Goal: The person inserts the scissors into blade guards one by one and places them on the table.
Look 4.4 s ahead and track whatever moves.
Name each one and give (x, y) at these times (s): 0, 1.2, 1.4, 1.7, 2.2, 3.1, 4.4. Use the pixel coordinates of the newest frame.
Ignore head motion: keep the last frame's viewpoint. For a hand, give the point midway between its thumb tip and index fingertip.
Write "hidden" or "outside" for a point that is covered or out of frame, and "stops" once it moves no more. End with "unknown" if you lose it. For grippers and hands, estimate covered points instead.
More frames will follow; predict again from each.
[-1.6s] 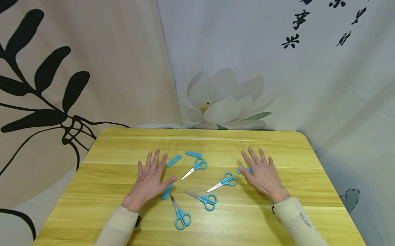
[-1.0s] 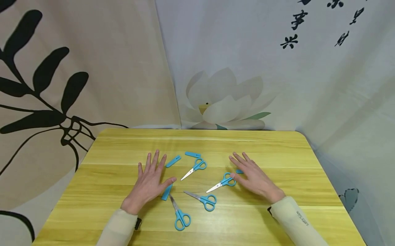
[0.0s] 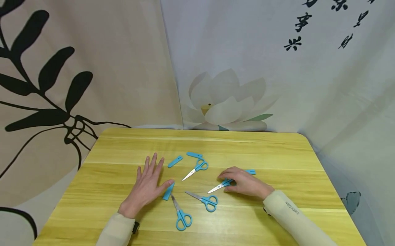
blue-handled scissors: (224, 184) (227, 182) (228, 182) (229, 181) (230, 181) (228, 175) (222, 172)
blue blade guard: (175, 161) (175, 161) (175, 161) (176, 160) (177, 163) (182, 163) (193, 171)
left hand: (164, 170) (172, 158) (174, 158) (176, 161) (177, 163) (182, 164) (192, 172)
right hand: (217, 184) (224, 184) (224, 184) (226, 183) (226, 183) (223, 176) (218, 173)

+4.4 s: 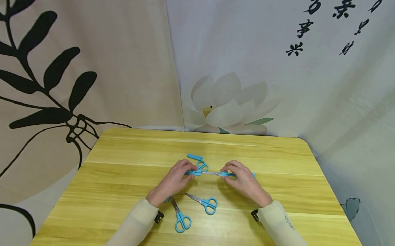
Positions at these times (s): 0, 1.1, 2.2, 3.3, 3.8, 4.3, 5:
blue blade guard: (193, 173) (195, 174) (200, 175) (203, 174) stops
left hand: (192, 173) (195, 175) (199, 175) stops

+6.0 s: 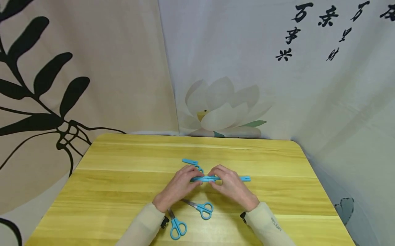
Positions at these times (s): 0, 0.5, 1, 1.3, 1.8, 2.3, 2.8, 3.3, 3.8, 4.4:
blue-handled scissors: (210, 179) (207, 178) (196, 176) (189, 174) (176, 173) (167, 171) (163, 170) stops
blue blade guard: (200, 179) (197, 178) (185, 177) (179, 175) (165, 174) (157, 170) (154, 168) stops
left hand: (200, 181) (196, 179) (185, 177) (177, 176) (165, 174) (156, 171) (153, 169) (153, 169) (153, 165) (152, 173)
right hand: (206, 180) (205, 174) (215, 172) (220, 172) (224, 173) unknown

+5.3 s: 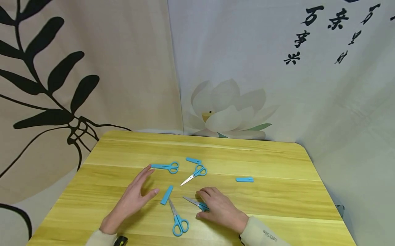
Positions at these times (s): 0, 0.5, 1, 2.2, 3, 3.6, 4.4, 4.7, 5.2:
blue-handled scissors: (201, 206) (200, 205) (205, 202) (220, 193) (221, 192) (221, 191) (220, 190) (220, 190) (217, 188)
blue blade guard: (167, 195) (167, 195) (167, 195) (163, 195) (159, 191) (161, 188) (170, 183) (172, 183) (178, 184)
left hand: (153, 179) (153, 179) (160, 182) (160, 186) (161, 193) (162, 190) (170, 184) (173, 183) (179, 184)
right hand: (193, 204) (196, 205) (201, 203) (215, 194) (216, 193) (216, 192) (215, 192) (214, 191) (211, 189)

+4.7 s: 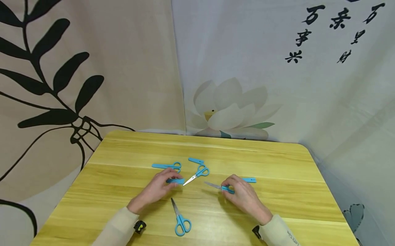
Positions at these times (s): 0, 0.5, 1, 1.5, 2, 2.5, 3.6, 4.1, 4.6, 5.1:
blue-handled scissors: (223, 188) (221, 186) (218, 184) (218, 186) (218, 185) (217, 185) (215, 185) stops
blue blade guard: (176, 181) (182, 183) (188, 180) (188, 181) (189, 180) (191, 183) (196, 183) stops
left hand: (177, 181) (183, 182) (188, 181) (190, 181) (190, 181) (191, 183) (195, 183) (197, 183) stops
right hand: (218, 190) (215, 187) (213, 186) (213, 187) (213, 186) (212, 186) stops

